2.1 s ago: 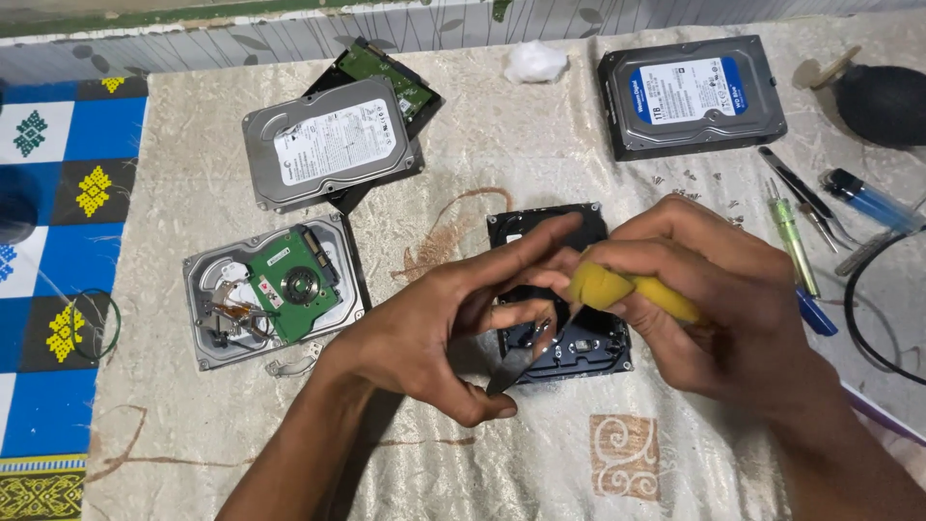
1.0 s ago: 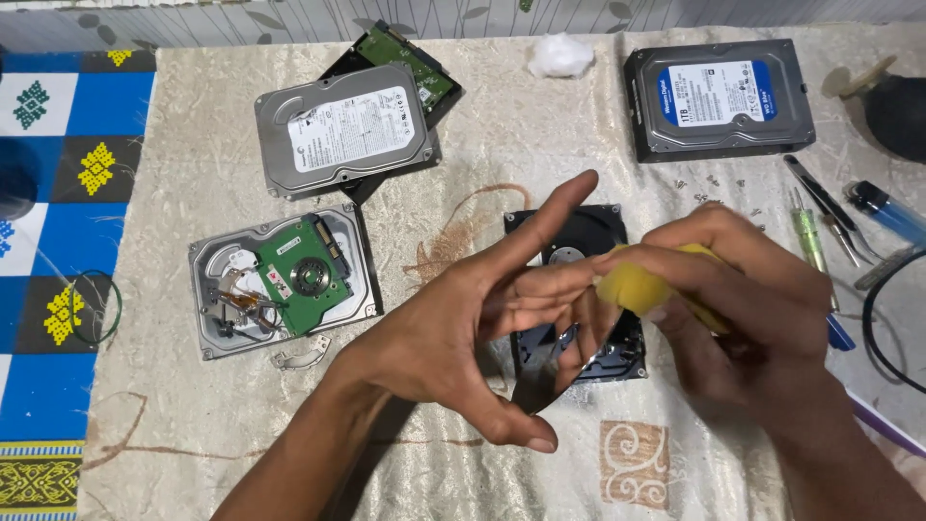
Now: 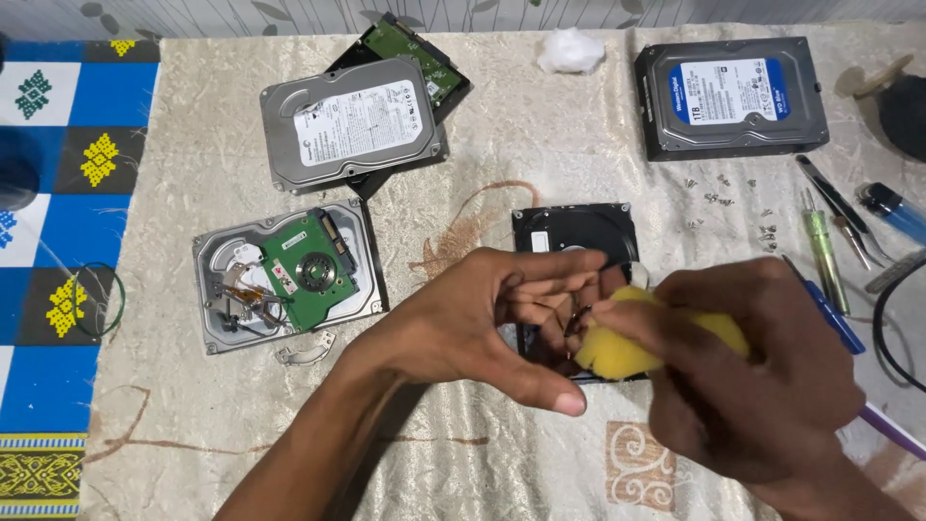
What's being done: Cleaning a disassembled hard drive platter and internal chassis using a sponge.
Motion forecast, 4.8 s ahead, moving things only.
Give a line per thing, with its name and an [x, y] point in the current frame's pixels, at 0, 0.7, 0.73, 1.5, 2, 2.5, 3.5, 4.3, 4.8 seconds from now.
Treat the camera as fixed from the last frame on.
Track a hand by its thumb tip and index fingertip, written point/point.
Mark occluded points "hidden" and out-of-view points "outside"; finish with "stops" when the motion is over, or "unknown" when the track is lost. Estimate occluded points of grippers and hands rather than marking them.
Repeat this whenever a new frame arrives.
mirrored hard drive platter: [582, 321] [570, 289] [574, 287] [588, 351] [571, 295] [576, 309] [573, 307] [559, 326] [572, 316]
yellow sponge: [644, 340] [638, 259] [639, 261] [615, 275] [627, 260] [620, 280] [621, 277] [602, 277] [615, 275]
left hand: [571, 404]/[599, 264] [545, 381]/[581, 196] [542, 382]/[582, 197] [592, 415]/[611, 240] [539, 290]/[568, 168] [552, 380]/[588, 195] [544, 343]/[569, 166] [597, 430]/[516, 123] [598, 422]/[572, 185]
right hand: [685, 316]/[601, 303] [614, 314]/[635, 222] [599, 340]/[624, 226] [563, 420]/[565, 288] [574, 323]/[626, 218] [569, 338]/[627, 232] [563, 324]/[629, 231] [540, 393]/[599, 227] [547, 403]/[606, 219]

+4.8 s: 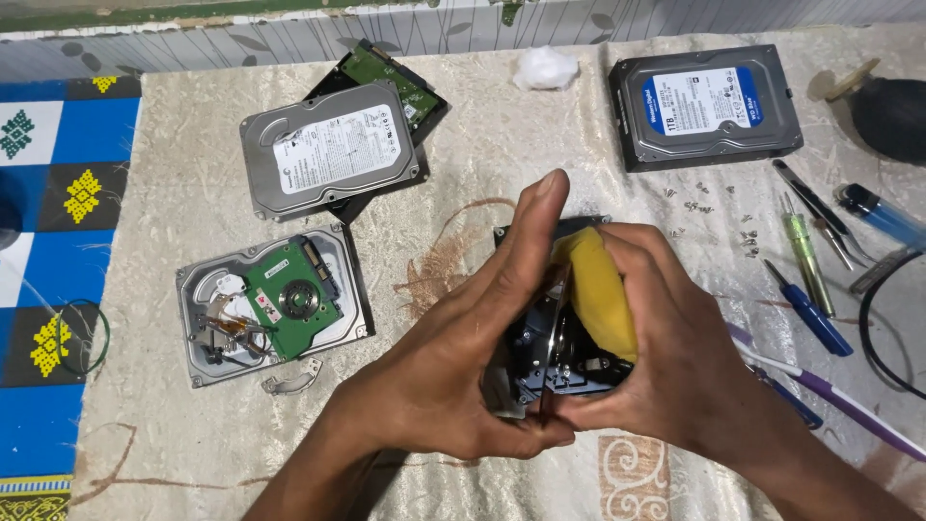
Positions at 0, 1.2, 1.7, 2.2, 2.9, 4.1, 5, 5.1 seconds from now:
mirrored hard drive platter: [556, 336] [554, 310] [558, 300] [502, 238] [522, 251] [549, 276] [562, 291] [561, 298]
yellow sponge: [599, 289] [636, 273] [621, 264] [549, 312] [571, 289] [604, 252] [642, 260] [647, 269]
left hand: [585, 445]/[540, 210] [574, 384]/[541, 190] [535, 369]/[566, 205] [507, 298]/[461, 147] [520, 317]/[499, 180] [538, 339]/[523, 210] [506, 308]/[583, 205] [494, 311]/[601, 218]
right hand: [539, 422]/[587, 234] [648, 303]/[585, 239] [605, 275]/[610, 259] [540, 337]/[555, 321] [575, 330]/[557, 290] [593, 249]/[601, 238] [594, 270]/[609, 232] [595, 280]/[605, 261]

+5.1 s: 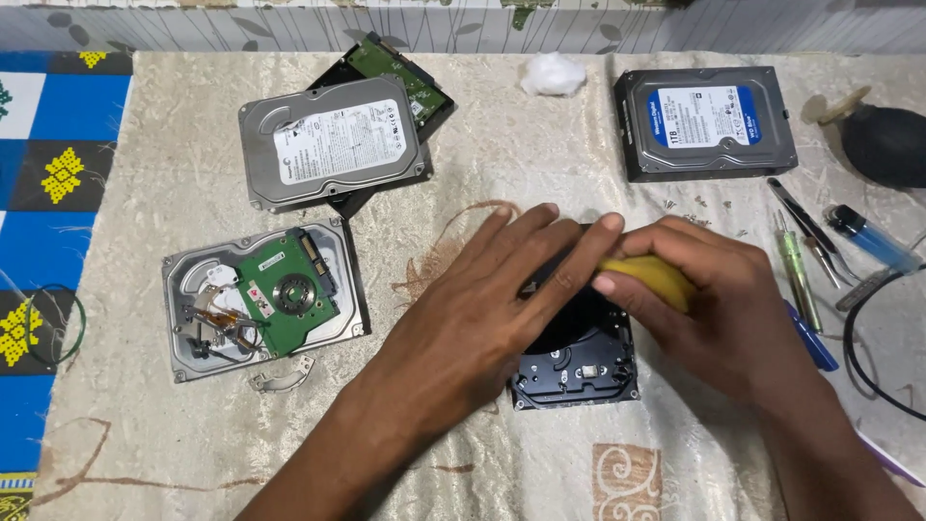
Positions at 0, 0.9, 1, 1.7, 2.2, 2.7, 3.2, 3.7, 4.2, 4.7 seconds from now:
mirrored hard drive platter: [564, 304] [528, 259] [528, 258] [517, 236] [573, 298] [572, 329] [543, 278] [532, 282] [530, 286] [520, 295]
yellow sponge: [650, 279] [590, 350] [588, 353] [567, 368] [600, 325] [628, 263] [536, 353] [529, 354] [519, 350] [587, 271]
left hand: [495, 315]/[612, 227] [473, 332]/[516, 136] [426, 249]/[530, 155] [456, 262]/[537, 152] [513, 260]/[626, 286] [547, 286]/[619, 347] [491, 230]/[530, 300] [479, 230]/[579, 264] [476, 240]/[578, 252] [478, 236]/[571, 245]
right hand: [598, 288]/[608, 269] [585, 291]/[576, 318] [586, 290]/[573, 311] [542, 368]/[530, 356] [588, 357]/[606, 326] [629, 282]/[637, 264] [543, 370]/[511, 359] [535, 376]/[504, 352] [531, 379]/[494, 352] [598, 290]/[584, 267]

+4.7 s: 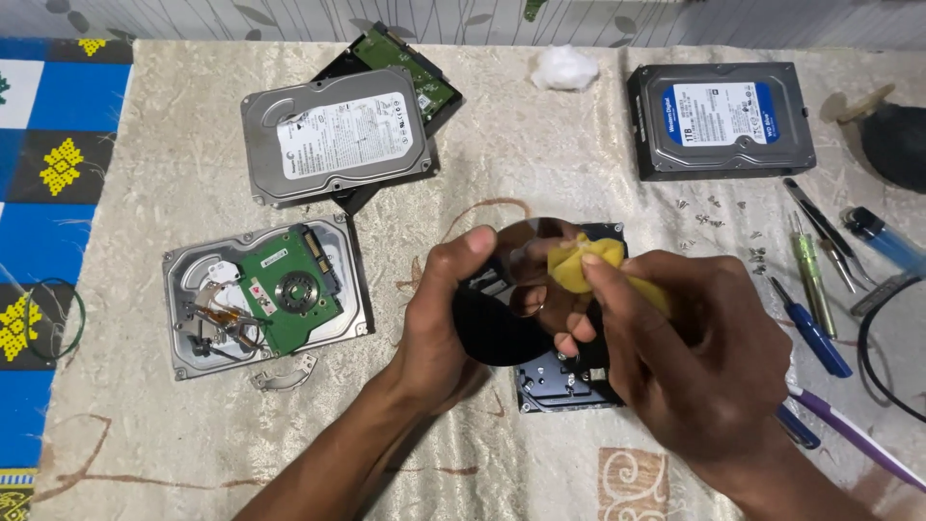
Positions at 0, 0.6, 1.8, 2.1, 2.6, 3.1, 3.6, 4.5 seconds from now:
mirrored hard drive platter: [527, 294] [491, 270] [484, 273] [494, 278] [500, 274] [488, 260] [484, 269] [475, 263]
yellow sponge: [596, 269] [558, 320] [535, 321] [595, 270] [574, 270] [556, 285] [602, 273] [575, 338]
left hand: [485, 232]/[579, 243] [436, 218]/[542, 229] [438, 210]/[567, 230] [470, 214]/[501, 237] [466, 211]/[515, 218] [453, 199]/[539, 216] [459, 203]/[521, 230] [430, 204]/[546, 207]
right hand: [607, 289]/[592, 265] [544, 326]/[556, 292] [538, 353]/[523, 319] [599, 292]/[610, 247] [578, 297]/[575, 260] [565, 299]/[560, 272] [612, 270]/[616, 249] [577, 350]/[575, 322]

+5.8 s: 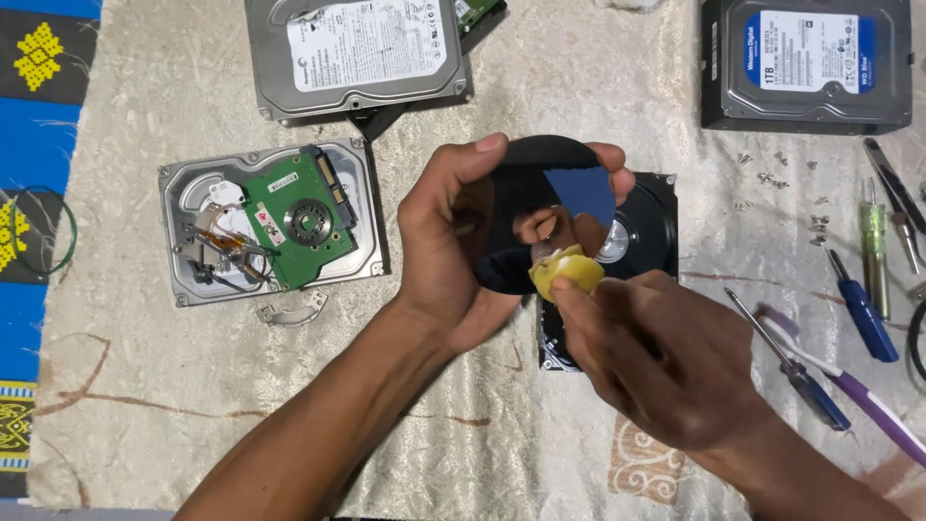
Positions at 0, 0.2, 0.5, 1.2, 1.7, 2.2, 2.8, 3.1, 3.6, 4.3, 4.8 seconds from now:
mirrored hard drive platter: [535, 217] [551, 229] [536, 217] [545, 224] [574, 258] [481, 178] [480, 211] [471, 204] [446, 195] stops
yellow sponge: [567, 276] [639, 219] [552, 301] [532, 299] [802, 190] [808, 196] [778, 202] [762, 203] [637, 229] [621, 257] [575, 303]
left hand: [497, 137]/[605, 162] [517, 153]/[603, 173] [497, 141]/[607, 164] [505, 135]/[620, 170] [530, 147]/[663, 205] [555, 188]/[549, 89] [494, 274]/[543, 132] [473, 270]/[534, 132] [564, 408]/[605, 163] [577, 402]/[603, 175] [572, 396]/[613, 182]
right hand: [579, 291]/[560, 289] [670, 214]/[653, 215] [552, 318]/[540, 295] [532, 314]/[517, 311] [789, 177]/[793, 152] [784, 190]/[797, 151] [759, 191]/[779, 149] [737, 201]/[756, 155] [598, 237]/[598, 202] [614, 287]/[615, 232] [583, 307]/[576, 327]

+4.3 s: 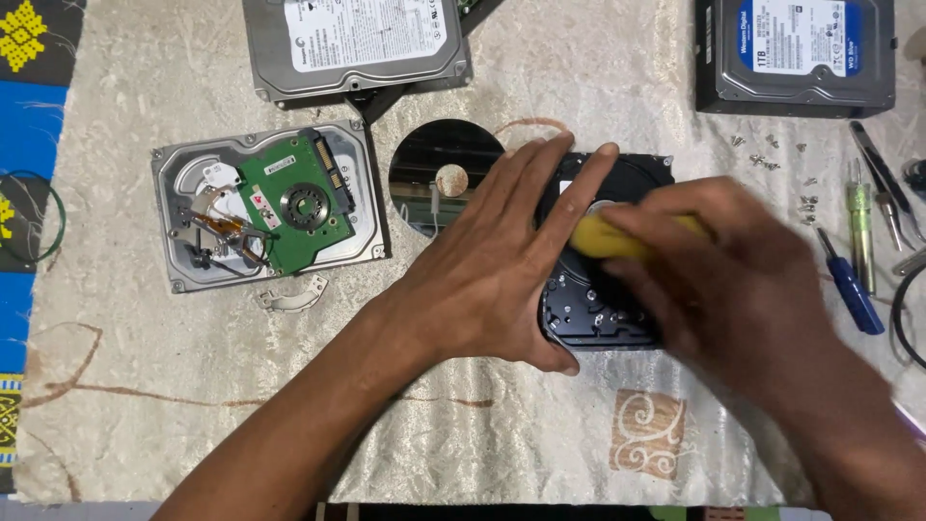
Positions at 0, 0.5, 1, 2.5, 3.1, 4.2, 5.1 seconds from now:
yellow sponge: [622, 236] [575, 286] [603, 312] [644, 284] [600, 280] [594, 292] [612, 298]
black hard drive chassis: [606, 252] [612, 252] [614, 253] [628, 232] [629, 233] [618, 239] [619, 240]
left hand: [578, 383]/[606, 154] [573, 378]/[616, 160] [573, 380]/[616, 162] [566, 357]/[658, 163] [569, 343]/[655, 160] [568, 370]/[641, 155] [563, 360]/[634, 153]
right hand: [615, 267]/[617, 211] [583, 289]/[575, 310] [654, 352]/[602, 326] [699, 319]/[645, 304] [575, 289]/[582, 303] [616, 304]/[602, 300] [683, 336]/[624, 316]

